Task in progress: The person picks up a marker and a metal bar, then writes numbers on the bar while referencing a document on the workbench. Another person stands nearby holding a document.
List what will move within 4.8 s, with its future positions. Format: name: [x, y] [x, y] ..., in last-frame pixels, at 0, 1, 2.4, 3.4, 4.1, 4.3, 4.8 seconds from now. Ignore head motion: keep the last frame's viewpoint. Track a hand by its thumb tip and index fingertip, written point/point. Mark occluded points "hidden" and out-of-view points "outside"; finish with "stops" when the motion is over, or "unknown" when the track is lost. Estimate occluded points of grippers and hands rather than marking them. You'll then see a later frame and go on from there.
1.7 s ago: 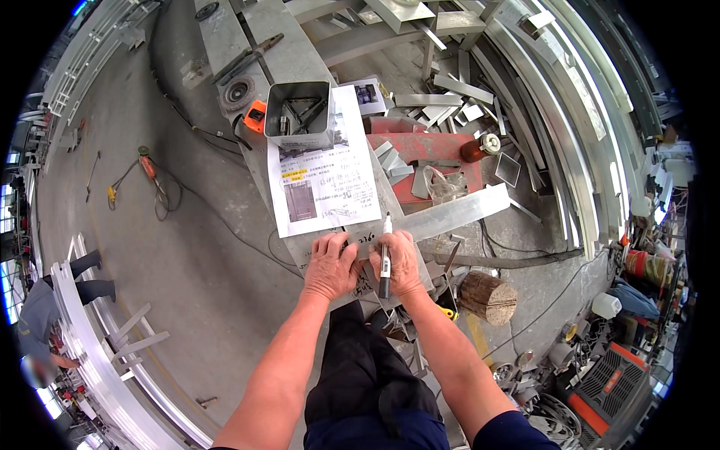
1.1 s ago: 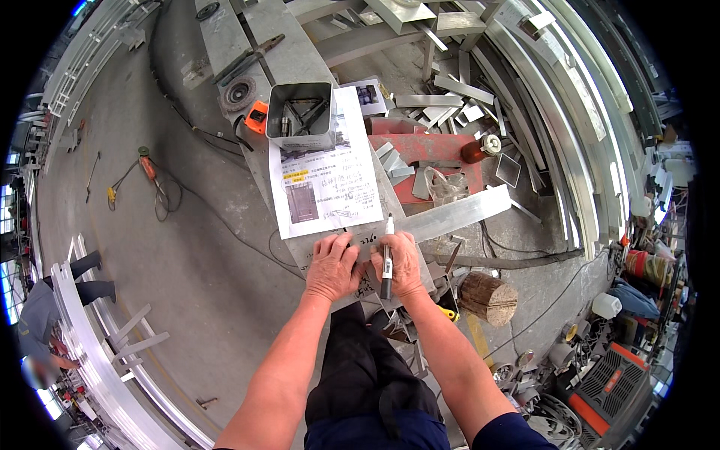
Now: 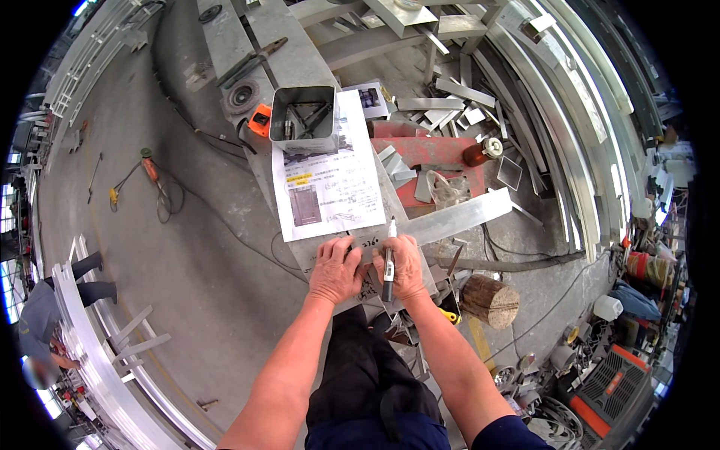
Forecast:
white marker with black cap: [389, 261] [401, 265] [405, 268] [405, 269] [410, 269] [408, 269] [385, 283]
right hand: [375, 252]/[384, 245] [383, 256]/[389, 241] [387, 251]/[392, 246] [389, 251]/[394, 245] [396, 250]/[401, 244] [395, 248]/[400, 242] [375, 267]/[377, 260]

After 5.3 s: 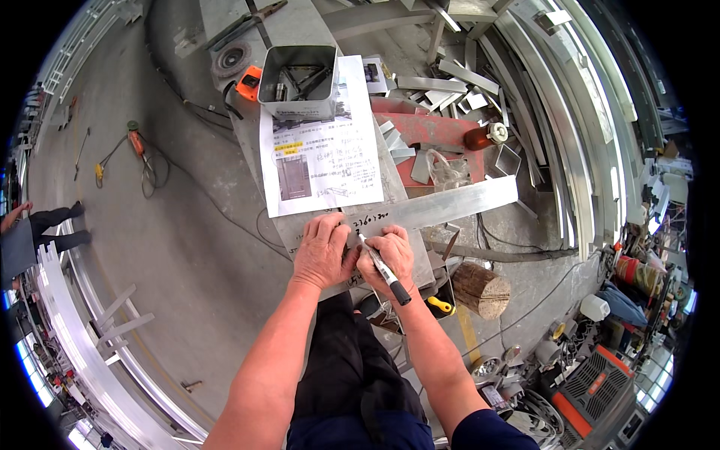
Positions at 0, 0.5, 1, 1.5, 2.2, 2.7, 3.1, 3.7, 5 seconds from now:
white marker with black cap: [384, 269] [385, 269] [392, 267] [400, 266] [403, 265] [400, 263] [402, 264] [403, 264] [415, 260]
right hand: [365, 249]/[370, 243] [370, 249]/[375, 244] [378, 247]/[381, 242] [382, 245]/[388, 239] [389, 242]/[395, 235] [388, 241]/[393, 233] [388, 243]/[393, 238] [391, 242]/[396, 235] [403, 237]/[409, 230]

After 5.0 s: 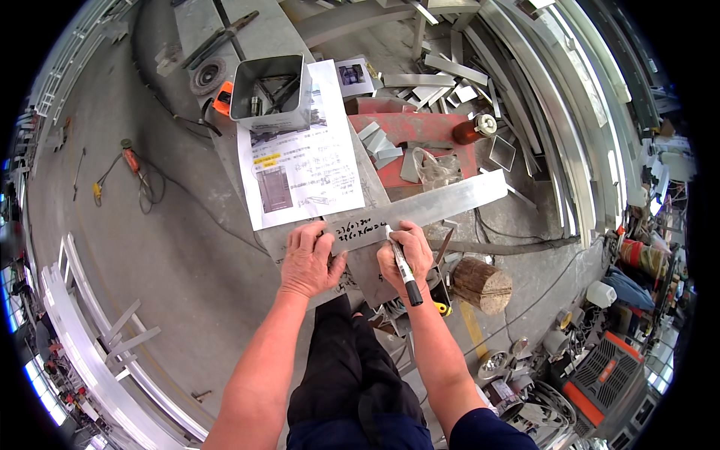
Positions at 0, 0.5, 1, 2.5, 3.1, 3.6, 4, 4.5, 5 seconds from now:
white marker with black cap: [403, 264] [404, 254] [406, 254] [410, 262] [385, 279] [390, 271] [385, 273] [387, 269] [379, 274]
right hand: [390, 242]/[395, 234] [389, 233]/[390, 228] [393, 231]/[394, 226] [398, 240]/[399, 236] [373, 259]/[374, 249] [375, 252]/[381, 242] [369, 255]/[373, 245] [368, 252]/[374, 240] [362, 257]/[363, 250]

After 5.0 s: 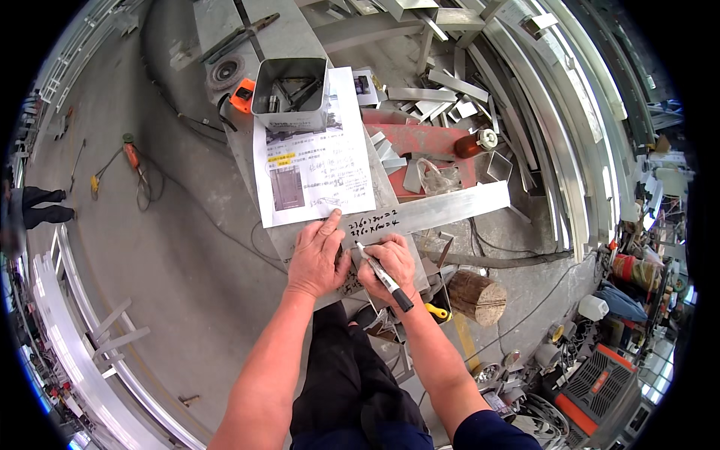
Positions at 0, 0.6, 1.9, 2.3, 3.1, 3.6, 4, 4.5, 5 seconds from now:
white marker with black cap: [385, 277] [388, 275] [392, 276] [394, 274] [395, 274] [401, 274] [400, 271] [411, 269] [400, 261]
right hand: [368, 260]/[370, 252] [370, 258]/[373, 251] [375, 256]/[380, 250] [378, 256]/[384, 249] [383, 254]/[387, 248] [389, 253]/[393, 245] [388, 251]/[392, 244] [398, 250]/[403, 240] [392, 249]/[400, 234]

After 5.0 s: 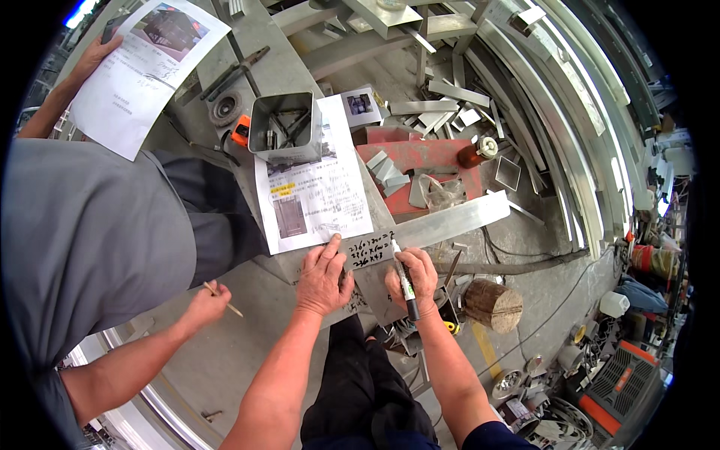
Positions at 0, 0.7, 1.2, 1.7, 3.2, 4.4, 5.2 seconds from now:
white marker with black cap: [405, 279] [379, 261] [419, 261] [410, 264] [402, 273] [390, 248] [386, 255]
right hand: [398, 267]/[403, 253] [365, 253]/[372, 236] [406, 251]/[414, 241] [396, 260]/[412, 247] [385, 270]/[394, 253] [376, 242]/[381, 230] [373, 255]/[378, 239]

